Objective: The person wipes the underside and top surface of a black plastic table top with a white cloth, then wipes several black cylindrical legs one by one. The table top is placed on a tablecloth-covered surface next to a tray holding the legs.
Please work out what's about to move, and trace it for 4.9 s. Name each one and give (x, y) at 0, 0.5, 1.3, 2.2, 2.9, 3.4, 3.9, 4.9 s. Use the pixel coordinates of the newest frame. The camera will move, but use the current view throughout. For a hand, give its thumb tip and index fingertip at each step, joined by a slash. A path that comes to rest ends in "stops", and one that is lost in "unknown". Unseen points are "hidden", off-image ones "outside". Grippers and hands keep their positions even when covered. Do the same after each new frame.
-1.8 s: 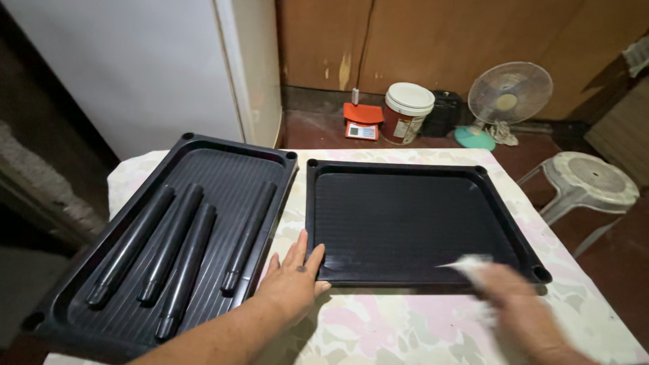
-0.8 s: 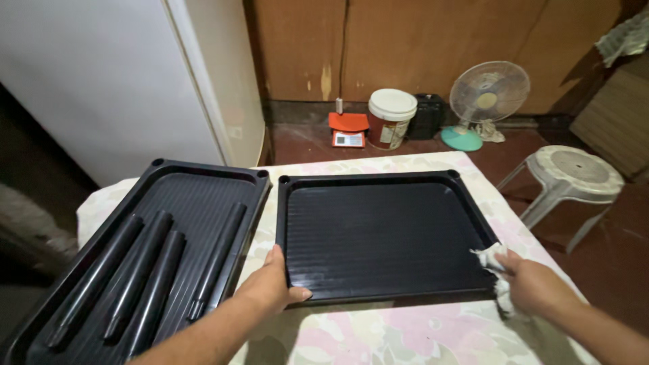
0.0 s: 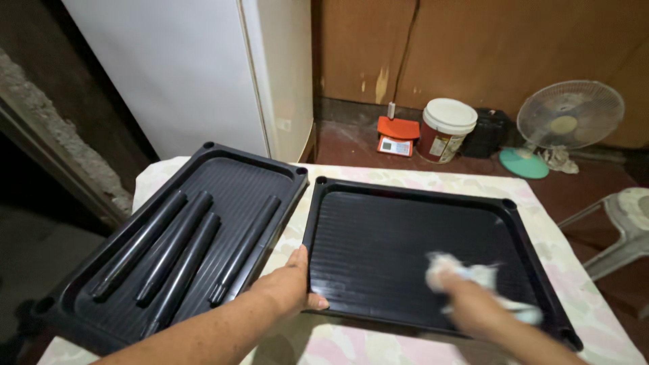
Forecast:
white cloth: (469, 280) (448, 273) (413, 266) (400, 224) (358, 252) (392, 269) (402, 266) (402, 191)
black cylindrical leg: (184, 274) (184, 274) (184, 274) (184, 274) (184, 274) (189, 256) (194, 243) (372, 250)
left hand: (325, 307)/(299, 245) (325, 303)/(301, 246) (393, 202)/(398, 214) (379, 199)/(383, 199) (335, 200)/(334, 201) (275, 205)/(267, 204) (214, 253)/(204, 251) (402, 211)/(407, 236)
right hand: (449, 284)/(436, 286) (438, 282)/(424, 269) (433, 216)/(433, 214) (448, 178)/(414, 177) (418, 251)/(417, 243) (454, 265)/(406, 247) (430, 228)/(397, 228) (407, 164)/(393, 170)

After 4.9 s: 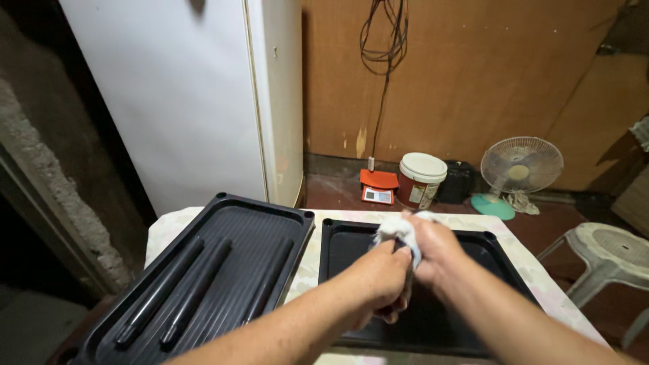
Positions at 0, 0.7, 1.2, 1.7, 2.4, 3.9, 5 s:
white cloth: (402, 233) (413, 248) (398, 264) (405, 259) (394, 257) (398, 278) (466, 246)
black cylindrical leg: (399, 269) (411, 298) (392, 314) (399, 307) (386, 297) (394, 326) (473, 311)
left hand: (407, 246)/(413, 268) (411, 285)/(419, 298) (388, 278)/(396, 284) (397, 265)/(407, 293) (392, 254)/(401, 282) (372, 255)/(385, 269) (494, 331)/(470, 312)
right hand: (403, 210)/(392, 215) (432, 230)/(415, 235) (405, 244)/(390, 252) (408, 243)/(397, 250) (394, 243)/(390, 242) (416, 264)/(390, 264) (458, 230)/(457, 226)

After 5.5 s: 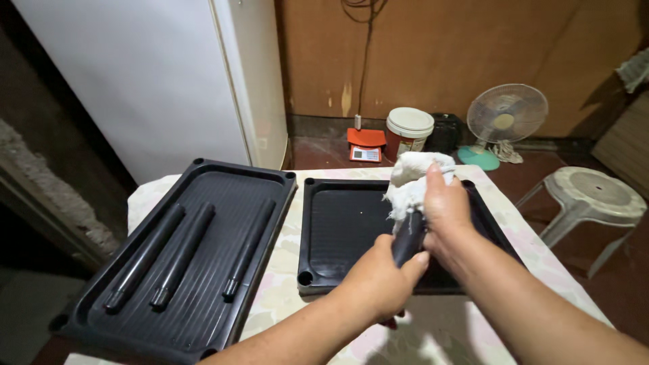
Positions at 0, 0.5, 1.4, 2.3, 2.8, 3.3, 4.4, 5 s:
white cloth: (414, 185) (388, 219) (419, 243) (395, 203) (390, 200) (385, 192) (353, 246) (391, 230)
black cylindrical leg: (408, 241) (375, 278) (421, 308) (381, 259) (385, 259) (382, 249) (346, 278) (381, 255)
black ribbed plastic tray: (195, 250) (195, 250) (204, 242) (216, 249) stops
left hand: (429, 251)/(407, 253) (303, 295)/(280, 260) (271, 326)/(254, 285) (377, 234)/(387, 227) (377, 225)/(395, 247) (375, 220)/(396, 247) (333, 226)/(362, 245) (373, 223)/(399, 225)
right hand: (431, 163)/(416, 169) (390, 200)/(381, 202) (416, 226)/(414, 227) (394, 179)/(388, 181) (389, 183)/(380, 186) (391, 166)/(382, 164) (360, 238)/(346, 237) (393, 213)/(376, 212)

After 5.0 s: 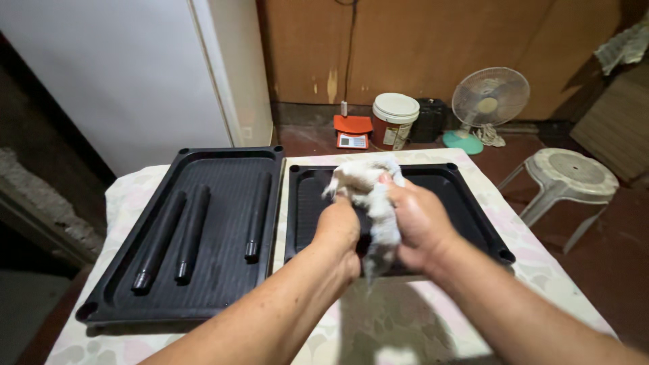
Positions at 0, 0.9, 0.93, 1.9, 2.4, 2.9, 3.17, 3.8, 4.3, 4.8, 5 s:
white cloth: (370, 198) (388, 191) (382, 191) (411, 174) (420, 190) (418, 206) (421, 182) (406, 168) (423, 157) (401, 181) (378, 195)
black cylindrical leg: (362, 223) (400, 245) (395, 242) (411, 243) (433, 230) (441, 248) (421, 247) (428, 242) (413, 229) (402, 253) (382, 248)
left hand: (354, 194)/(379, 195) (383, 207)/(403, 231) (378, 204)/(398, 226) (396, 209)/(416, 232) (412, 214)/(426, 233) (392, 269)/(400, 288) (401, 204)/(420, 224) (414, 183)/(438, 214) (406, 187)/(423, 206) (385, 208)/(409, 230) (373, 197)/(395, 211)
right hand: (372, 181)/(356, 182) (376, 187)/(366, 192) (374, 191)/(364, 197) (394, 173)/(382, 180) (421, 168)/(410, 161) (424, 184)/(409, 172) (413, 178)/(403, 165) (400, 158)/(389, 157) (411, 163)/(402, 170) (385, 187)/(373, 190) (376, 198)/(363, 211)

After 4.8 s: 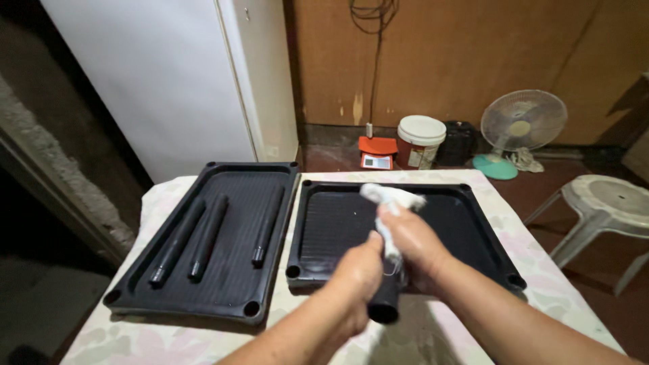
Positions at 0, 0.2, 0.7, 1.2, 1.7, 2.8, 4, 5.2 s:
white cloth: (389, 211) (368, 223) (398, 195) (400, 184) (410, 168) (402, 167) (406, 256) (409, 164)
black cylindrical leg: (388, 279) (369, 273) (389, 256) (400, 243) (397, 243) (391, 231) (389, 198) (381, 262)
left hand: (373, 235)/(396, 258) (364, 224)/(384, 238) (380, 218)/(401, 240) (391, 209)/(412, 239) (405, 219)/(424, 240) (408, 253)/(386, 245) (376, 178)/(378, 155) (409, 215)/(399, 254)
right hand: (374, 215)/(364, 218) (366, 226)/(355, 237) (382, 198)/(373, 211) (405, 165)/(389, 166) (433, 142)/(407, 151) (407, 138)/(401, 144) (429, 211)/(418, 218) (439, 127)/(410, 127)

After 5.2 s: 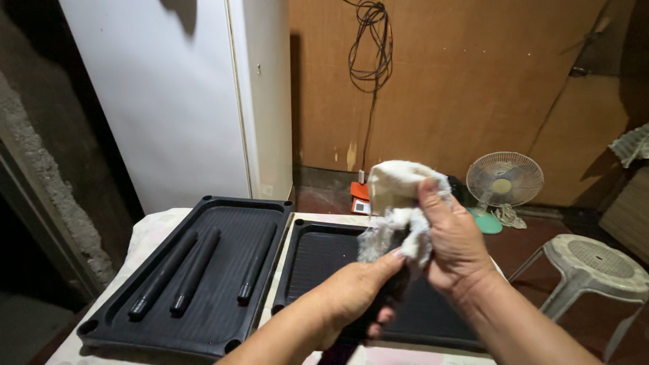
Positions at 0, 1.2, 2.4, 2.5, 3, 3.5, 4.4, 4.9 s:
white cloth: (402, 211) (412, 209) (422, 209) (421, 205) (446, 212) (431, 230) (379, 255) (395, 242)
black cylindrical leg: (375, 302) (375, 293) (402, 290) (396, 293) (399, 284) (382, 285) (376, 306) (384, 293)
left hand: (401, 258)/(392, 295) (424, 251)/(403, 289) (414, 269)/(426, 295) (418, 276)/(418, 296) (406, 256)/(418, 290) (392, 255)/(405, 294) (385, 253)/(398, 287) (380, 250)/(400, 288)
right hand: (428, 181)/(402, 179) (434, 169)/(415, 178) (437, 186)/(428, 185) (432, 185)/(426, 187) (466, 182)/(444, 181) (441, 198)/(415, 205) (376, 219)/(372, 205) (381, 221)/(386, 215)

